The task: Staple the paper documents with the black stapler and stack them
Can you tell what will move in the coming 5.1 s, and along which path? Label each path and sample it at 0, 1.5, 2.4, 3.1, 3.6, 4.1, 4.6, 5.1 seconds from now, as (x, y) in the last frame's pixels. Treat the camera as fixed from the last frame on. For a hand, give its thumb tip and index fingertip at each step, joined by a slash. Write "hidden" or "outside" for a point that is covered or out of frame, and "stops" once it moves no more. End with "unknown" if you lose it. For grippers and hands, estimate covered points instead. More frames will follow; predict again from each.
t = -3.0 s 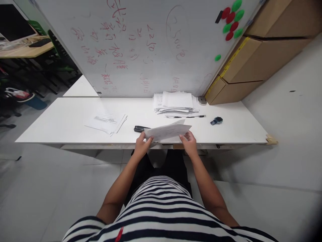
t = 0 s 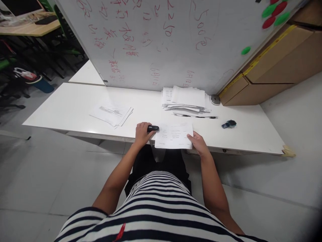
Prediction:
white printed sheets with sparse text: (174, 135) (175, 133) (196, 129) (188, 136) (187, 129) (186, 94) stops
left hand: (154, 131)/(152, 125) (161, 119)/(158, 115) (158, 117)/(154, 115) (158, 118)/(155, 116) (158, 118)/(155, 117) (157, 118)/(154, 118) (157, 118)/(155, 118) (132, 106)/(135, 107)
right hand: (187, 134)/(185, 132) (189, 134)/(187, 131) (215, 132)/(214, 128) (204, 138)/(203, 135) (207, 129)/(205, 128) (203, 88)/(211, 87) (187, 126)/(192, 121) (187, 125)/(192, 121)

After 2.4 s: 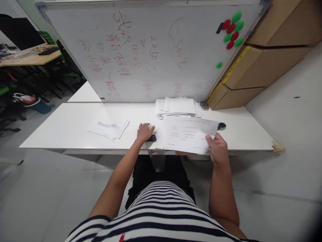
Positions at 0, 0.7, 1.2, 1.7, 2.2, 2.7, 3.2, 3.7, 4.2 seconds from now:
black stapler: (150, 138) (150, 136) (148, 138) (144, 141) stops
white printed sheets with sparse text: (189, 135) (183, 142) (181, 136) (177, 105) stops
white printed sheets with short lines: (109, 128) (109, 128) (109, 128) (109, 128) (109, 128) (109, 128) (112, 127) (112, 127) (118, 127)
left hand: (154, 127)/(150, 125) (154, 128)/(151, 127) (154, 128)/(151, 128) (153, 128)/(150, 129) (153, 128)/(151, 128) (128, 119)/(131, 120) (117, 130)/(115, 127) (109, 134)/(106, 128) (116, 132)/(110, 127)
right hand: (205, 136)/(204, 132) (197, 142)/(197, 140) (198, 134)/(198, 133) (190, 98)/(198, 96) (182, 133)/(186, 127) stops

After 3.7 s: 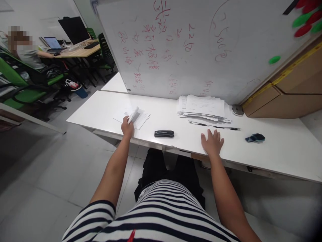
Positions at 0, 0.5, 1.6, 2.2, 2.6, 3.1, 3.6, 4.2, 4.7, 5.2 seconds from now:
white printed sheets with short lines: (133, 116) (138, 117) (132, 114) (190, 137) (194, 139) (188, 139) (192, 135) (189, 140) (200, 144) (194, 146)
left hand: (130, 122)/(129, 116) (137, 121)/(132, 116) (128, 119)/(128, 121) (173, 136)/(175, 132) (167, 137)/(172, 130) (173, 139)/(172, 134) (180, 138)/(180, 136) (174, 138)/(175, 138) (171, 135)/(169, 128) (168, 138)/(165, 132)
right hand: (203, 134)/(209, 130) (203, 134)/(209, 130) (203, 134)/(209, 130) (204, 145)/(199, 133) (205, 144)/(204, 139) (203, 144)/(205, 140) (200, 141)/(200, 138) (201, 148)/(200, 146) (211, 154)/(210, 151) (206, 154)/(204, 152)

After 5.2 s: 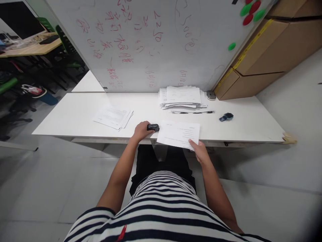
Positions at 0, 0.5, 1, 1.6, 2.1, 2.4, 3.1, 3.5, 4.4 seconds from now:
white printed sheets with short lines: (179, 134) (172, 134) (172, 133) (172, 133) (171, 138) (179, 137) (181, 135) (182, 134) (181, 107)
left hand: (153, 131)/(150, 127) (151, 133)/(151, 127) (166, 118)/(161, 113) (162, 116)/(161, 111) (148, 127)/(148, 125) stops
right hand: (189, 139)/(188, 138) (183, 138)/(181, 137) (182, 138)/(181, 137) (182, 138)/(181, 138) (182, 143)/(180, 141) (192, 141)/(190, 139) (196, 140)/(195, 137) (195, 140)/(194, 137) (193, 112)/(192, 111)

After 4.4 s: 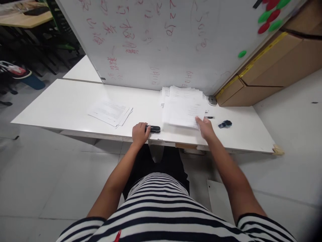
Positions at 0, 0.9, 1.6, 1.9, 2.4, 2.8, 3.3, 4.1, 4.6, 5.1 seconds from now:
white printed sheets with short lines: (184, 110) (187, 97) stops
white printed sheets with dense text: (110, 113) (110, 113) (111, 112) (114, 114) (109, 111) (107, 110) (174, 134) (173, 135) (169, 134) (171, 136)
left hand: (149, 127)/(148, 125) (149, 127)/(148, 124) (120, 117)/(114, 110) (118, 117)/(111, 111) (113, 116)/(109, 112) (105, 113)/(99, 111) (152, 129)/(153, 122) (150, 133)/(153, 131) (158, 135)/(157, 131) (160, 138)/(160, 137)
right hand: (195, 116)/(194, 115) (187, 123)/(191, 119) (187, 123)/(190, 118) (187, 123)/(190, 119) (187, 123)/(191, 119) (187, 122)/(189, 118) (180, 136)/(174, 127) (186, 135)/(184, 131) (177, 137)/(176, 134) (177, 142)/(176, 138)

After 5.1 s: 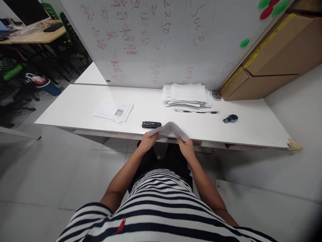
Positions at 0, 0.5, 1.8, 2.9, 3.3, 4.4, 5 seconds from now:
white printed sheets with dense text: (170, 130) (173, 132) (188, 135) (172, 135) (174, 133) (185, 130) (192, 131)
left hand: (160, 133)/(161, 132) (158, 131)/(159, 126) (153, 128)/(153, 123) (156, 115)/(157, 113) (167, 118)/(164, 112) (152, 123)/(149, 121) (155, 125)/(151, 122)
right hand: (178, 136)/(177, 133) (184, 141)/(183, 138) (198, 142)/(199, 138) (183, 141)/(182, 137) (183, 140)/(183, 137) (198, 139)/(199, 135) (202, 140)/(203, 135)

